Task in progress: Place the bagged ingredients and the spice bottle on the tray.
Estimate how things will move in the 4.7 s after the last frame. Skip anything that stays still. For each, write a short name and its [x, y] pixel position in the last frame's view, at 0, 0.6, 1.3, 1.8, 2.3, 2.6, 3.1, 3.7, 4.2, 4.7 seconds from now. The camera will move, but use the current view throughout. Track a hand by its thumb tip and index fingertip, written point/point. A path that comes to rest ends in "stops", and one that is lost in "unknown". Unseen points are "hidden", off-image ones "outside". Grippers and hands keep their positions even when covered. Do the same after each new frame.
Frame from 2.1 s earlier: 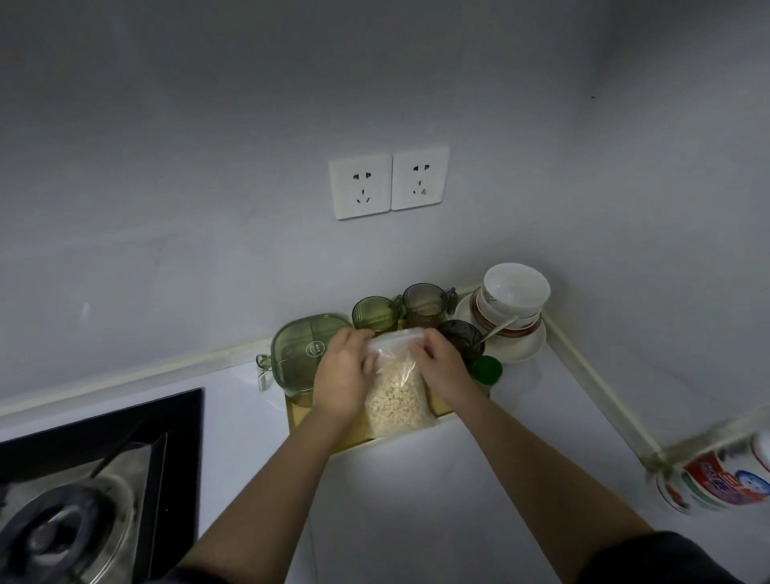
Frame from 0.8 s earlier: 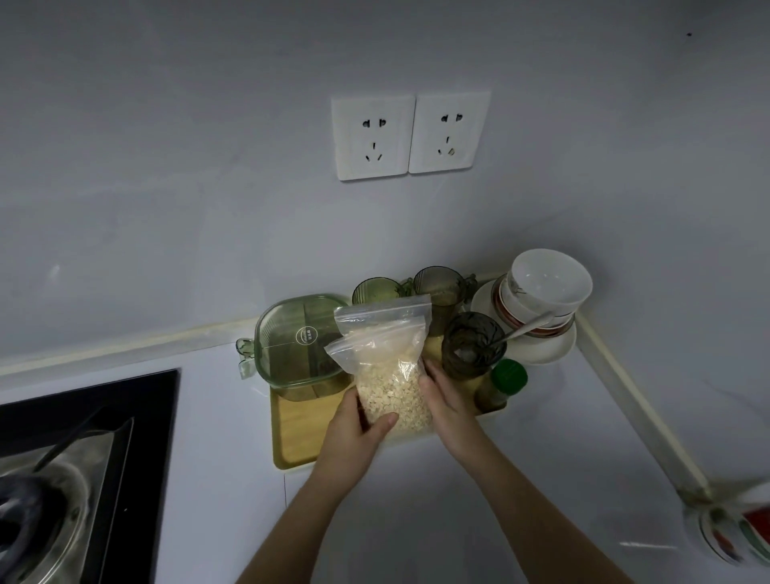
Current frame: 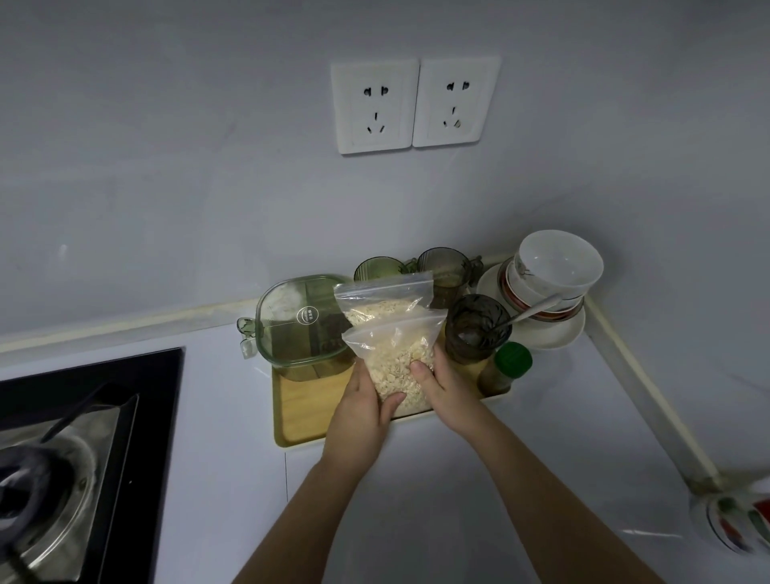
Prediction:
left hand: [402, 388]/[376, 349] [404, 401]/[373, 350] [261, 544]/[264, 488] unknown
right hand: [414, 361]/[413, 334] [405, 360]/[408, 330] [340, 480]/[332, 445] unknown

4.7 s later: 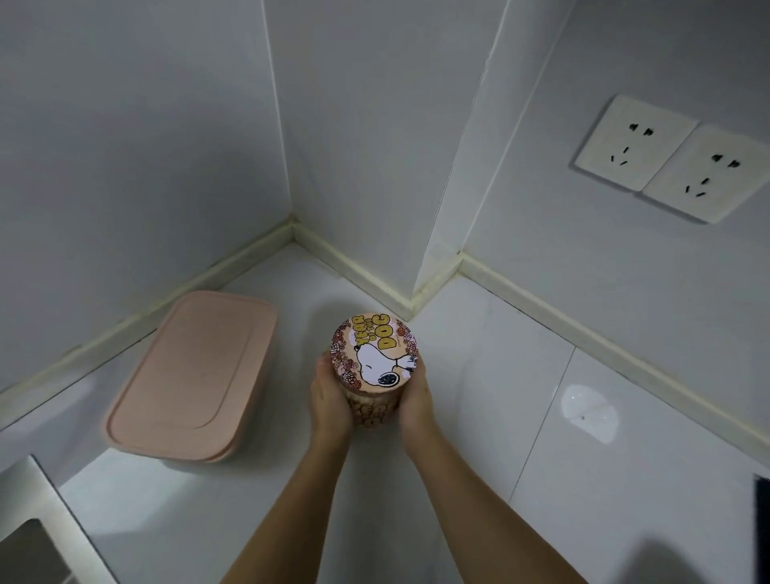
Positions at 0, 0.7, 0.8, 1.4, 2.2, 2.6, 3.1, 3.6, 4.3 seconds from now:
glass jar with Snoopy lid: [373, 370] [561, 549] outside hidden hidden hidden hidden hidden hidden
left hand: [323, 357]/[354, 347] [565, 489]/[545, 470] [644, 543]/[625, 528] unknown
right hand: [406, 354]/[382, 354] [697, 536]/[587, 459] outside/[667, 515] unknown

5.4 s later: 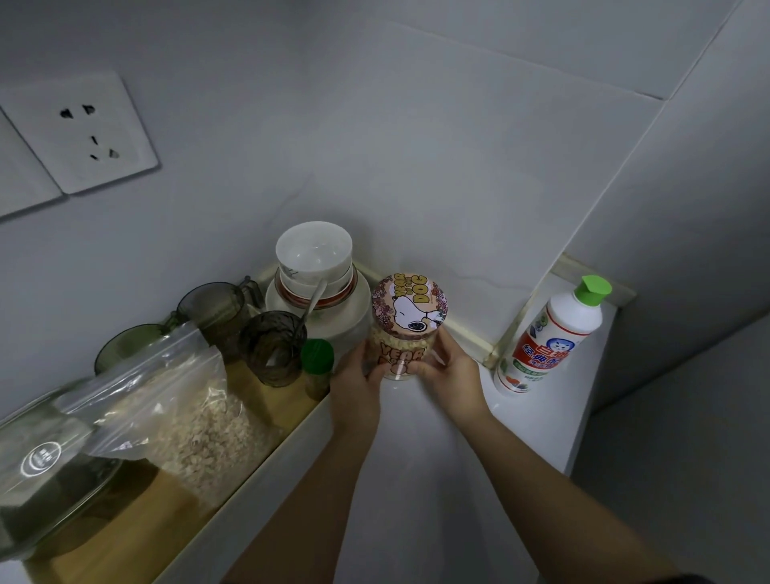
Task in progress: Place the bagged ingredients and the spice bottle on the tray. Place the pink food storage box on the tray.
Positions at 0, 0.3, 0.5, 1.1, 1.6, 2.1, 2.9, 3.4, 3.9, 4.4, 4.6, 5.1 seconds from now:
glass jar with Snoopy lid: [405, 324] [400, 316] [400, 311] [400, 307] [394, 306] [394, 306] [394, 306] [394, 306] [394, 306] [394, 306] hidden hidden
white bottle with green cap: [549, 337] [549, 337] [549, 337] [549, 337] [551, 338] [510, 340] [506, 334] [506, 334] [506, 334] hidden hidden hidden
left hand: [385, 367]/[372, 340] [381, 356]/[370, 335] [378, 351]/[369, 327] [381, 349]/[370, 329] [406, 428]/[384, 374] [404, 429]/[384, 375] [403, 431]/[380, 376] outside/[306, 567] unknown
right hand: [410, 371]/[421, 322] [404, 360]/[416, 315] [400, 355]/[415, 311] [401, 352]/[424, 312] [499, 379]/[548, 363] [464, 375]/[493, 355] [468, 401]/[505, 380] [392, 524]/[381, 508] unknown

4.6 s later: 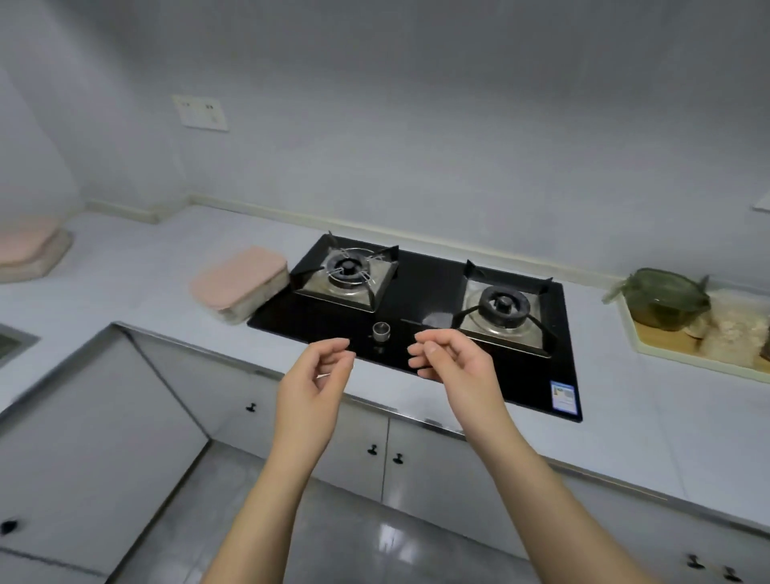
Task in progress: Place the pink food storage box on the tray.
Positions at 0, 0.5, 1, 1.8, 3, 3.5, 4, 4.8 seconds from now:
food storage box with pink lid: [241, 284] [241, 284] [241, 284] [227, 280] [198, 288] [186, 269] [233, 267] [440, 352]
left hand: [351, 358]/[354, 343] [198, 327]/[200, 317] [169, 285]/[172, 282] [183, 287]/[178, 286] [158, 273]/[167, 279] [145, 251]/[158, 254] [198, 249]/[208, 250] [394, 313]/[404, 308]
right hand: [425, 347]/[412, 340] [261, 311]/[246, 308] [230, 254]/[220, 252] [244, 262]/[261, 252] [223, 287]/[231, 289] [220, 269]/[228, 266] [268, 278]/[276, 273] [500, 390]/[496, 376]

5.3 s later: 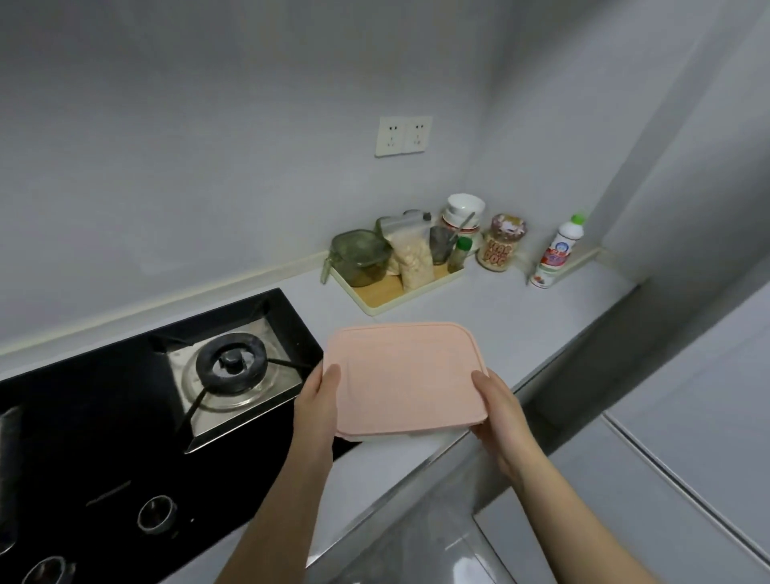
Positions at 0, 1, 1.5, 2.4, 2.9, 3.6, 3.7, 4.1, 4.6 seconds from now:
food storage box with pink lid: [405, 379] [421, 349] [408, 337] [408, 323] [411, 304] [411, 304] [411, 304] hidden hidden
left hand: [334, 369]/[334, 360] [412, 331]/[403, 326] [405, 321]/[393, 318] [402, 306]/[380, 307] [355, 371]/[363, 358] outside outside unknown
right hand: [473, 374]/[459, 367] [488, 309]/[478, 305] [471, 294]/[461, 289] [465, 272]/[459, 268] [412, 315]/[401, 314] outside outside outside unknown

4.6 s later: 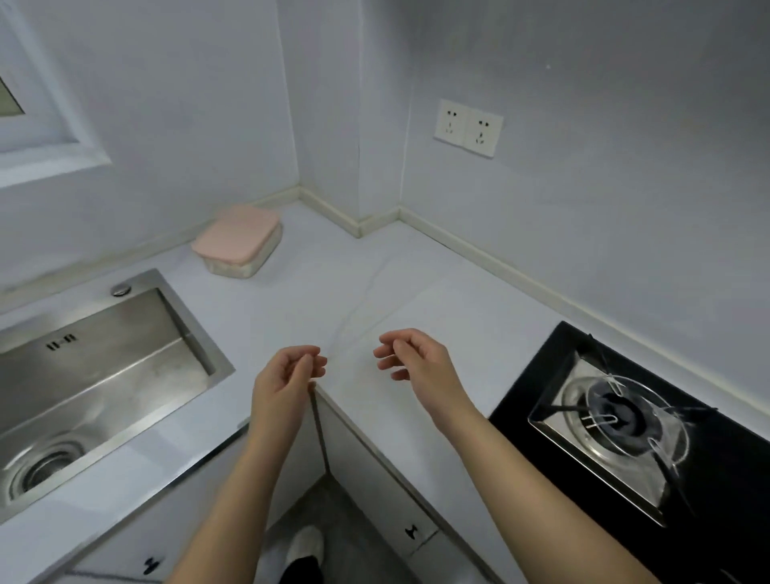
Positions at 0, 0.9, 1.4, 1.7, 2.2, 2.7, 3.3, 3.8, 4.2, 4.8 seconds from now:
food storage box with pink lid: [238, 240] [236, 234] [258, 245] [268, 261] [291, 291] [333, 307] [395, 365] [420, 397] [528, 521] outside
left hand: [304, 359]/[319, 352] [201, 237]/[198, 236] [234, 225]/[232, 214] [238, 221]/[229, 226] [249, 254]/[249, 269] [287, 279]/[291, 279] [354, 322]/[361, 318] [377, 338]/[384, 335] [474, 443]/[477, 435] outside
right hand: [398, 345]/[379, 344] [263, 252]/[261, 255] [279, 253]/[279, 257] [292, 262]/[290, 264] [328, 271]/[333, 279] [367, 291]/[371, 298] [436, 371]/[434, 366] [485, 422]/[488, 400] outside/[640, 572] outside

